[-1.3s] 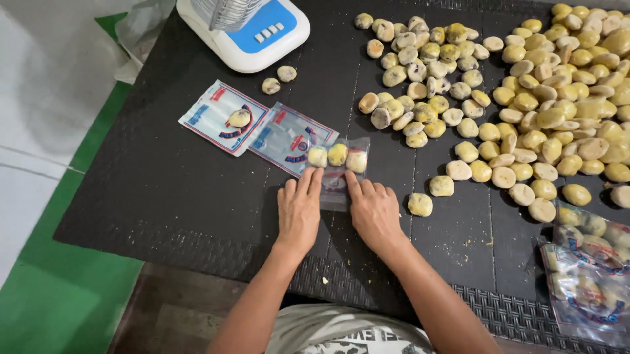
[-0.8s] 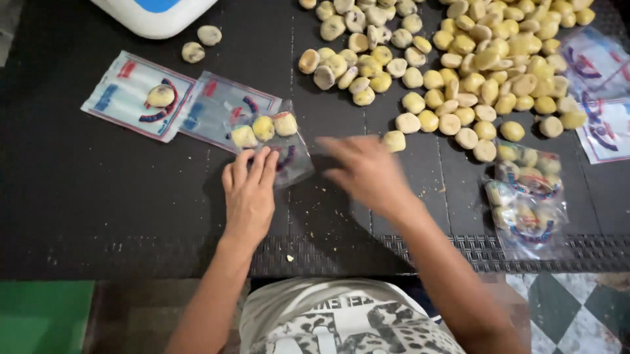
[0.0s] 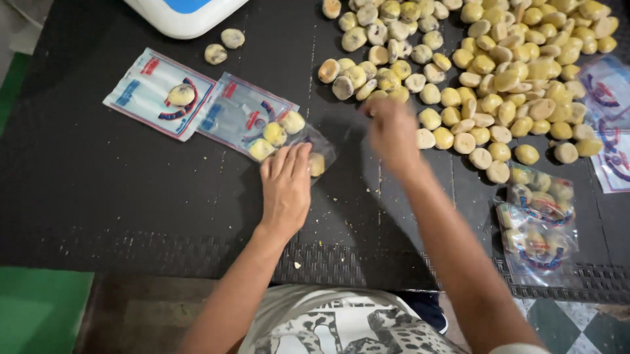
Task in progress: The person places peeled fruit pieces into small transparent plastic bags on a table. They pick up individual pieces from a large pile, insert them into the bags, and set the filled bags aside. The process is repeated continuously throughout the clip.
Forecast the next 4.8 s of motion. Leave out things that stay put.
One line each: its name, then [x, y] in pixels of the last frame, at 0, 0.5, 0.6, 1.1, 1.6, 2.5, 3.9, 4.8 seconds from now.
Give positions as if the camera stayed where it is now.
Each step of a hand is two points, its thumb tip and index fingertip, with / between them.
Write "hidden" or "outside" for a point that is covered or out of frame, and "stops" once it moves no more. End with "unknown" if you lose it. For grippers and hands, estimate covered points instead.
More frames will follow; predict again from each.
clear printed plastic bag with fruit pieces: [292, 149] [288, 149] [286, 149] [285, 149] [284, 154] [276, 153] [279, 137] [585, 178]
pale yellow fruit piece: [315, 164] [314, 164] [314, 164] [314, 164] [310, 168] hidden [254, 140] hidden
pale yellow fruit piece: [366, 89] [377, 119] [369, 136] [352, 148] [359, 169] [317, 167] [280, 136] hidden
left hand: [308, 162]/[310, 144] [300, 167]/[313, 156] [301, 163]/[312, 154] [307, 163]/[309, 154] [315, 174]/[313, 155] [308, 165]/[308, 159] [274, 154]/[278, 152] [487, 234]/[498, 213]
right hand: [373, 118]/[365, 112] [368, 126]/[385, 110] [361, 148]/[375, 134] [338, 169]/[332, 159] [356, 179]/[361, 153] [318, 172]/[330, 161] [296, 161]/[296, 162] [619, 167]/[615, 178]

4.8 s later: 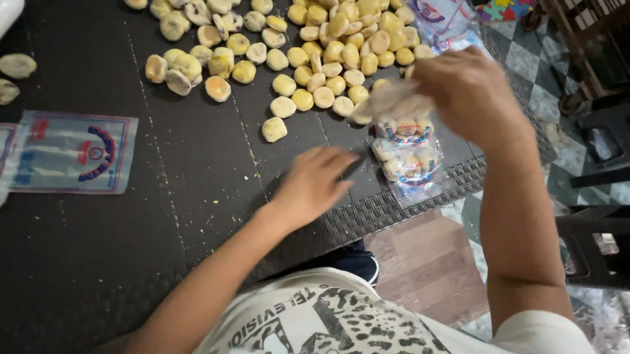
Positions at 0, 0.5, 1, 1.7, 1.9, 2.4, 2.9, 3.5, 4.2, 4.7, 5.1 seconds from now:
clear printed plastic bag with fruit pieces: [396, 101] [404, 116] [402, 135] [388, 125] stops
clear printed plastic bag: [75, 152] [75, 152] [75, 152] [74, 149] [72, 146] [80, 155] [64, 153] [60, 134] [99, 135] [106, 134] [116, 133]
dark-speckled fruit piece: [178, 82] [178, 82] [178, 82] [178, 82] [178, 82] [178, 82] [178, 82] [175, 81] [159, 148] [161, 151] hidden
left hand: [352, 181]/[355, 158] [395, 181]/[399, 155] [396, 175]/[393, 176] [78, 175]/[72, 182] [119, 185]/[83, 173] [52, 164]/[51, 168] [52, 175]/[33, 180] [61, 164]/[62, 171] [128, 167]/[113, 141] [131, 163]/[121, 143] [139, 164]/[125, 142]
right hand: [421, 81]/[420, 93] [397, 88]/[403, 83] [376, 123]/[384, 109] [176, 208]/[170, 199] [133, 153]/[121, 144] [97, 130]/[91, 129] [61, 158]/[89, 150] [162, 94]/[157, 79] [164, 155]/[160, 149] [165, 154]/[156, 148] [221, 101]/[217, 83]

